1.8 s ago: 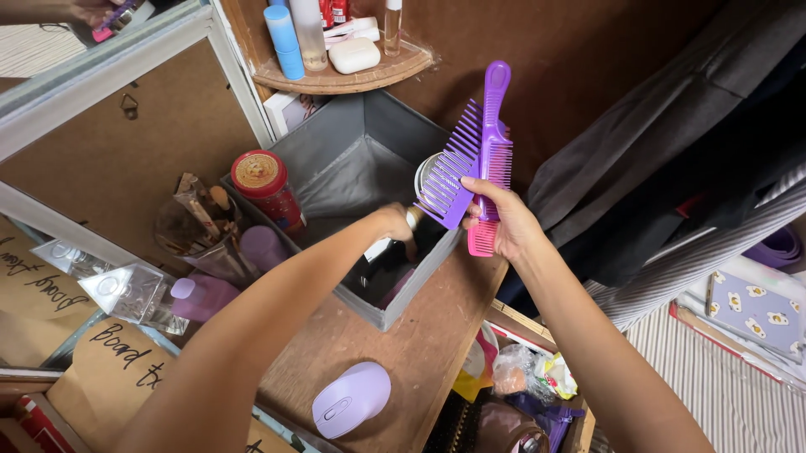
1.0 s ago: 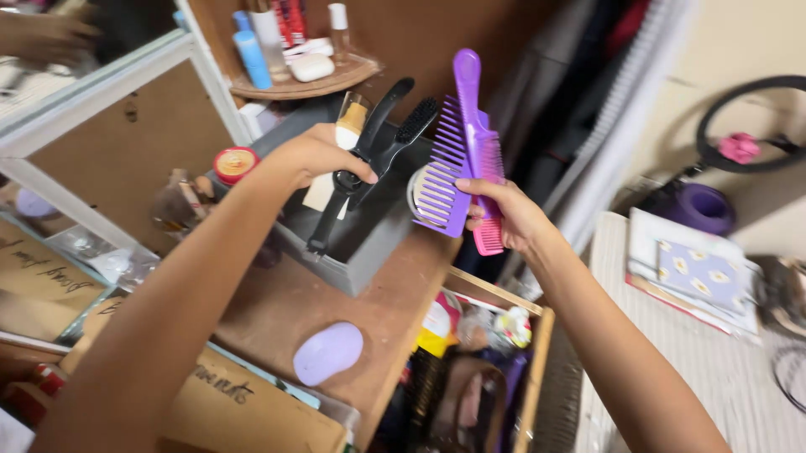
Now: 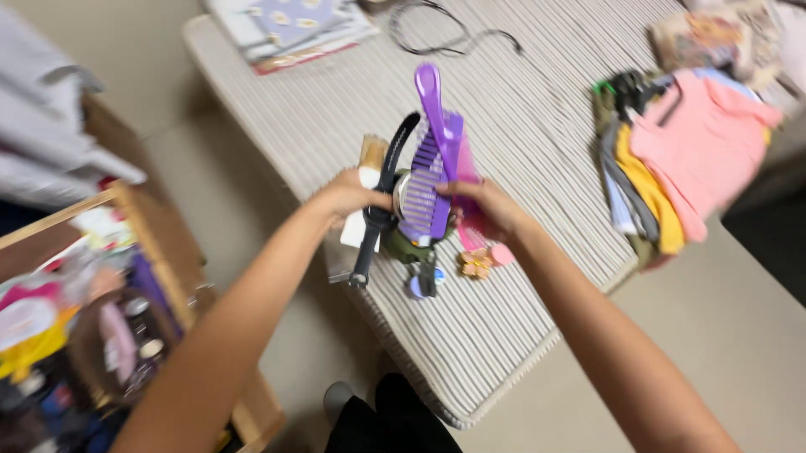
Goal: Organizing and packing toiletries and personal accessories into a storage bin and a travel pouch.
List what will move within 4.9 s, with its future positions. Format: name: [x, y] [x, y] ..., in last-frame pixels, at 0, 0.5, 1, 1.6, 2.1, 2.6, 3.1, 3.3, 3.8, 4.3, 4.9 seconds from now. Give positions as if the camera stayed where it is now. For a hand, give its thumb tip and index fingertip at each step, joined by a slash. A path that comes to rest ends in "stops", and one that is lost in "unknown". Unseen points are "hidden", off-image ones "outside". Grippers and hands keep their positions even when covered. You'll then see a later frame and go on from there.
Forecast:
bunch of purple and pink combs with round compact: [437, 176] [465, 227] [454, 240] [461, 279] stops
bunch of black watch, brush and gold-capped tube: [374, 211] [418, 231] [428, 306] stops
left hand: [396, 207]/[400, 191] [434, 226]/[420, 209] [414, 213]/[415, 202] [189, 154]/[200, 141] outside outside outside outside outside outside outside
right hand: [441, 188]/[443, 196] [463, 226]/[459, 228] [464, 246]/[463, 244] [263, 139]/[248, 136] outside outside outside outside outside outside outside

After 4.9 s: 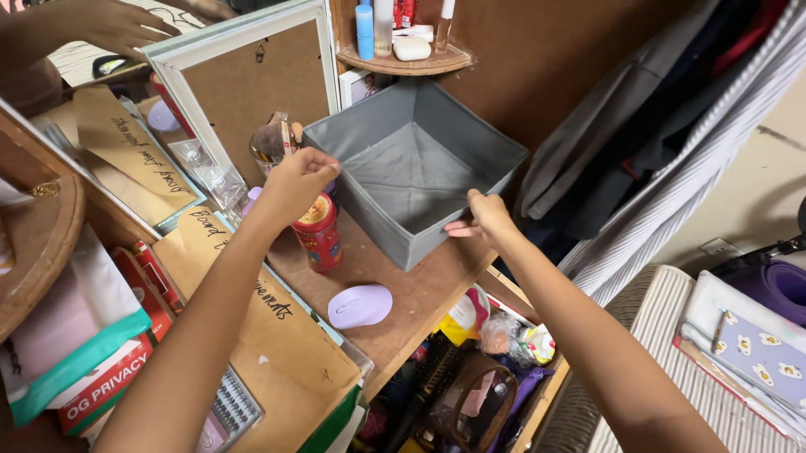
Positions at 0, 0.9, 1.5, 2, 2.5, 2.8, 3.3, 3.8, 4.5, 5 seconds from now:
gray fabric storage bin: [416, 170] [438, 185] [418, 265] [505, 406] outside outside outside outside outside outside
left hand: [334, 170]/[332, 169] [342, 184]/[322, 166] [268, 202]/[263, 206] [394, 340]/[402, 332] outside/[481, 435] outside outside outside outside outside
right hand: [470, 190]/[467, 204] [554, 215]/[539, 227] [580, 296]/[572, 314] outside outside outside outside outside outside outside

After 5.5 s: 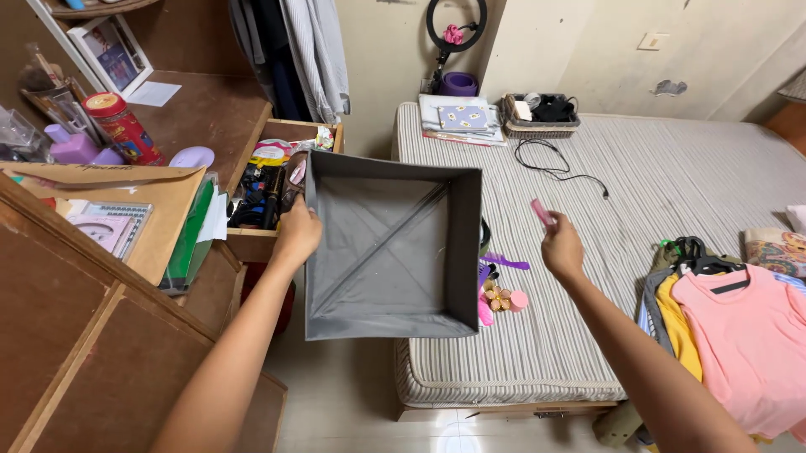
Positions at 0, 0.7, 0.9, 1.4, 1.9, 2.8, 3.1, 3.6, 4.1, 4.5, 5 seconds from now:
gray fabric storage bin: [393, 247] [409, 251] [409, 243] [405, 243] [400, 234] [389, 222] [385, 218] [381, 220] [394, 227] [399, 221] [389, 214]
pink tail comb: [543, 214] [531, 247] stops
left hand: [310, 209]/[307, 198] [321, 204]/[318, 197] [314, 196]/[312, 186] [311, 198]/[308, 191] [302, 197]/[299, 184] [289, 189]/[284, 179] [287, 191]/[279, 178] [283, 195]/[276, 186] [285, 189]/[275, 170] [287, 187]/[273, 165] [279, 196]/[265, 184]
right hand: [546, 228]/[546, 214] [380, 232]/[383, 194] [380, 298]/[366, 298] [373, 269]/[341, 245] [428, 230]/[444, 198] [403, 239]/[406, 221] [381, 279]/[378, 275] [372, 264]/[365, 266] [345, 250]/[330, 233] [351, 223]/[326, 203] [354, 271]/[339, 273]

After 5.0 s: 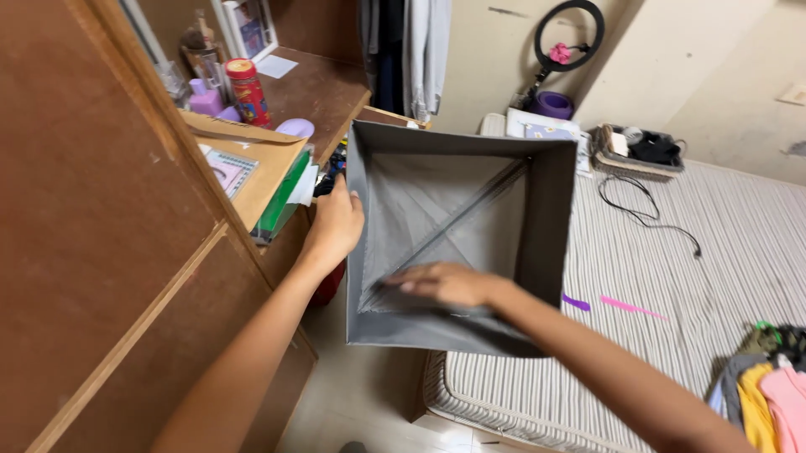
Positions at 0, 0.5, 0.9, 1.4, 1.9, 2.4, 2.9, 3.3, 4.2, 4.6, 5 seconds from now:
gray fabric storage bin: [456, 238] [461, 237] [465, 243] [471, 226] [431, 192] [443, 187] [434, 221] [447, 248] outside outside outside
left hand: [353, 194]/[343, 179] [358, 212]/[345, 198] [366, 215]/[353, 201] [378, 197]/[364, 185] [338, 195]/[338, 198] [338, 196]/[334, 196] [332, 210]/[322, 206] [335, 228]/[324, 218] outside unknown
right hand: [405, 288]/[390, 284] [487, 267]/[489, 282] [549, 272]/[540, 230] [522, 321]/[512, 289] [562, 256]/[609, 221] [483, 312]/[488, 332] [655, 143]/[639, 160] [509, 267]/[487, 254] outside outside outside

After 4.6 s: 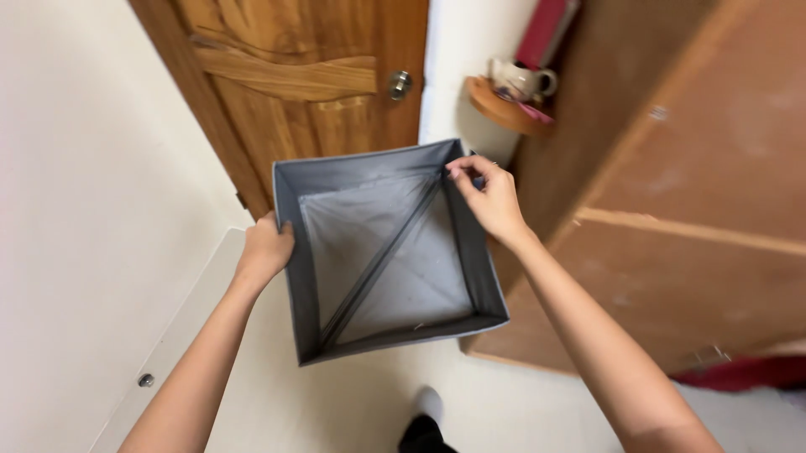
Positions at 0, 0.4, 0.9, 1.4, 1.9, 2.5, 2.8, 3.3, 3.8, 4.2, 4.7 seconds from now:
gray fabric storage bin: [384, 252] [309, 246] [287, 222] [285, 231] [279, 231] [289, 269] [292, 272] [367, 242] [371, 231] [379, 211] [429, 235]
wooden door with metal knob: [302, 88] [302, 88] [302, 88] [210, 90] [214, 101] [249, 97] [253, 94] [209, 121] stops
left hand: [287, 220]/[283, 218] [205, 229]/[201, 234] [185, 224]/[181, 233] [187, 236]/[184, 245] [183, 237]/[181, 244] [193, 255]/[188, 260] [194, 256]/[190, 260] [271, 231]/[270, 242] [289, 220]/[282, 225] [305, 209]/[295, 211] [360, 222]/[355, 226]
right hand: [453, 173]/[451, 168] [374, 138]/[380, 139] [338, 139]/[351, 160] [329, 144]/[327, 155] [318, 154]/[338, 156] [313, 161]/[336, 171] [322, 159]/[337, 180] [392, 125]/[396, 143] [393, 134]/[401, 155] [410, 157]/[406, 168] [477, 193]/[467, 208]

